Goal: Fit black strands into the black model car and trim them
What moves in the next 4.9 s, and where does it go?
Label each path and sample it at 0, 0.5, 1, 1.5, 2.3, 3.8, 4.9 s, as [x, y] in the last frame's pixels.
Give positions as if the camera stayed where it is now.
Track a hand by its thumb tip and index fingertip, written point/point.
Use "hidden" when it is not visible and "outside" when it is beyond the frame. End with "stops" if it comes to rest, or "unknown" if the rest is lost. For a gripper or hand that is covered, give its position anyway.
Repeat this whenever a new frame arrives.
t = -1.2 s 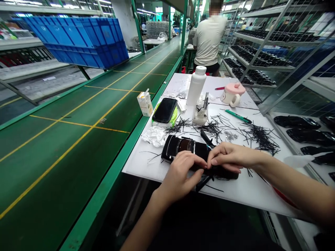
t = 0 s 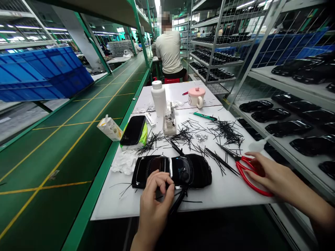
red-handled scissors: [244, 165] [220, 185] [213, 188] [213, 188] [214, 188] [247, 168] [247, 168]
translucent glue squeeze bottle: [256, 146] [256, 146] [256, 146] [256, 146] [256, 146] [198, 189] [186, 197]
thin black strand: [175, 185] [172, 184] [175, 186] [175, 185] [175, 185] [171, 189] [166, 193]
left hand: [169, 185]/[164, 196] [168, 186]/[161, 201] [170, 187]/[160, 202] [171, 187]/[160, 202] [171, 187]/[159, 203] [162, 190]/[162, 206] [160, 195]/[160, 209]
right hand: [246, 171]/[245, 159] [225, 198]/[218, 175] [218, 199]/[209, 179] [218, 199]/[209, 179] [221, 199]/[211, 181] [183, 188]/[183, 195] [177, 191]/[176, 197]

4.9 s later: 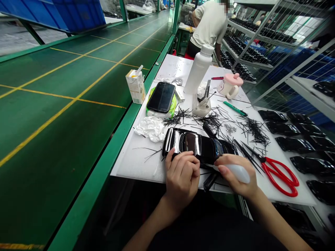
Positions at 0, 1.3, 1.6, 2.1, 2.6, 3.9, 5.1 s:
black model car: [199, 148] [206, 147] [206, 147] [206, 147] [206, 147] [209, 148] [204, 148]
translucent glue squeeze bottle: [236, 173] [283, 148] [284, 151] stops
black tweezers: [248, 156] [248, 156] [248, 156] [271, 145] [260, 152] [243, 170] [248, 170]
thin black strand: [204, 165] [208, 160] [213, 159] [217, 162] [222, 159] hidden hidden
left hand: [193, 165]/[197, 178] [197, 161]/[200, 176] [203, 158]/[203, 170] [208, 161]/[207, 174] [209, 161]/[207, 172] [201, 160]/[202, 157] [202, 160]/[202, 158]
right hand: [218, 166]/[215, 171] [279, 147]/[278, 144] [268, 158]/[269, 158] [264, 158]/[254, 146] [238, 155]/[238, 156] [227, 169]/[227, 171] [222, 169]/[221, 169]

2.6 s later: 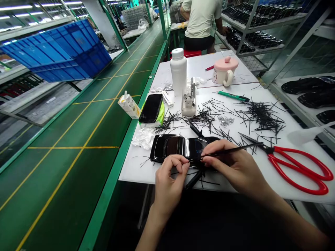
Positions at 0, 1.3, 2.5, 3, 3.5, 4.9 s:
black tweezers: [229, 151] [222, 169] [226, 169] [224, 169] [222, 172] [218, 170]
left hand: [185, 164]/[180, 175] [183, 162]/[179, 161] [184, 163]/[180, 161] [184, 163]/[180, 161] [184, 163]/[176, 162] [183, 163]/[176, 163]
right hand: [203, 157]/[205, 157] [203, 170]/[203, 172] [202, 169]/[199, 170] [201, 169]/[199, 170] [198, 170]/[198, 172] [198, 169]/[197, 173]

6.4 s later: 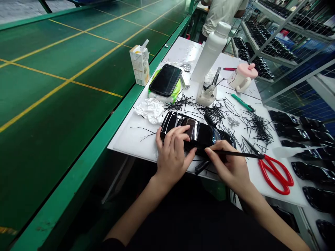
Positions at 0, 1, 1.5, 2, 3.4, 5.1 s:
black model car: [198, 135] [199, 137] [198, 139] [199, 143] [197, 137] [198, 139]
black tweezers: [237, 154] [311, 142] [237, 144] stops
thin black strand: hidden hidden hidden [226, 77] [210, 151] hidden
left hand: [194, 147]/[190, 144] [191, 146]/[189, 143] [189, 145]/[188, 136] [193, 148]/[197, 134] [193, 149]/[197, 133] [163, 155]/[155, 135]
right hand: [210, 150]/[212, 156] [263, 135]/[261, 142] [220, 104]/[219, 104] [239, 59]/[239, 72] [223, 151]/[223, 155] [225, 133]/[218, 124]

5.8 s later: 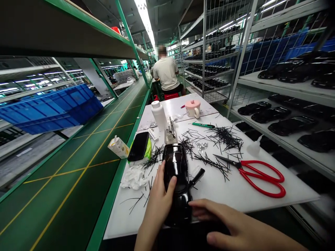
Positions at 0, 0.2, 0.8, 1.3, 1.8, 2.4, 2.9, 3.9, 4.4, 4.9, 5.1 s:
black model car: [176, 183] [173, 183] [168, 189] [181, 195] [181, 193] [182, 194] [190, 181] [183, 181] [183, 180] [183, 181] [183, 183]
black tweezers: [215, 165] [215, 165] [211, 154] [240, 181] [221, 190] [206, 174] [209, 179] [228, 157] [218, 167] stops
left hand: [173, 178]/[164, 163] [179, 207]/[169, 179] [171, 216]/[154, 198] [183, 220]/[162, 192] [184, 217]/[163, 190] [177, 228]/[159, 199] [184, 217]/[166, 183] [196, 181]/[201, 177] [192, 186]/[198, 176] stops
right hand: [207, 246]/[188, 208] [206, 246]/[190, 233] [216, 161]/[218, 162] [228, 186]/[224, 182] [216, 186]/[205, 183] [205, 181]/[200, 180] [212, 186]/[206, 183] [227, 159]/[233, 165] [209, 146]/[212, 146] [206, 143]/[209, 141] [205, 143]/[208, 142]

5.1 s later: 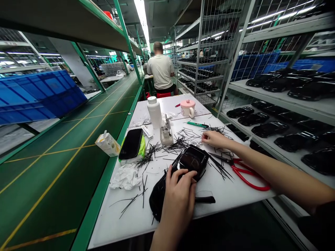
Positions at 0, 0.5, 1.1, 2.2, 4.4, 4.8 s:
thin black strand: hidden hidden [200, 144] [215, 179] [206, 174] [209, 178]
left hand: [190, 185]/[198, 175] [191, 185]/[198, 175] [195, 183]/[196, 171] [211, 181]/[208, 177] [207, 176]/[205, 177] [195, 173]/[200, 172]
right hand: [200, 142]/[202, 141] [203, 142]/[205, 142] [201, 144]/[205, 147] [220, 180]/[221, 182] [218, 178]/[209, 179] [222, 182]/[219, 183]

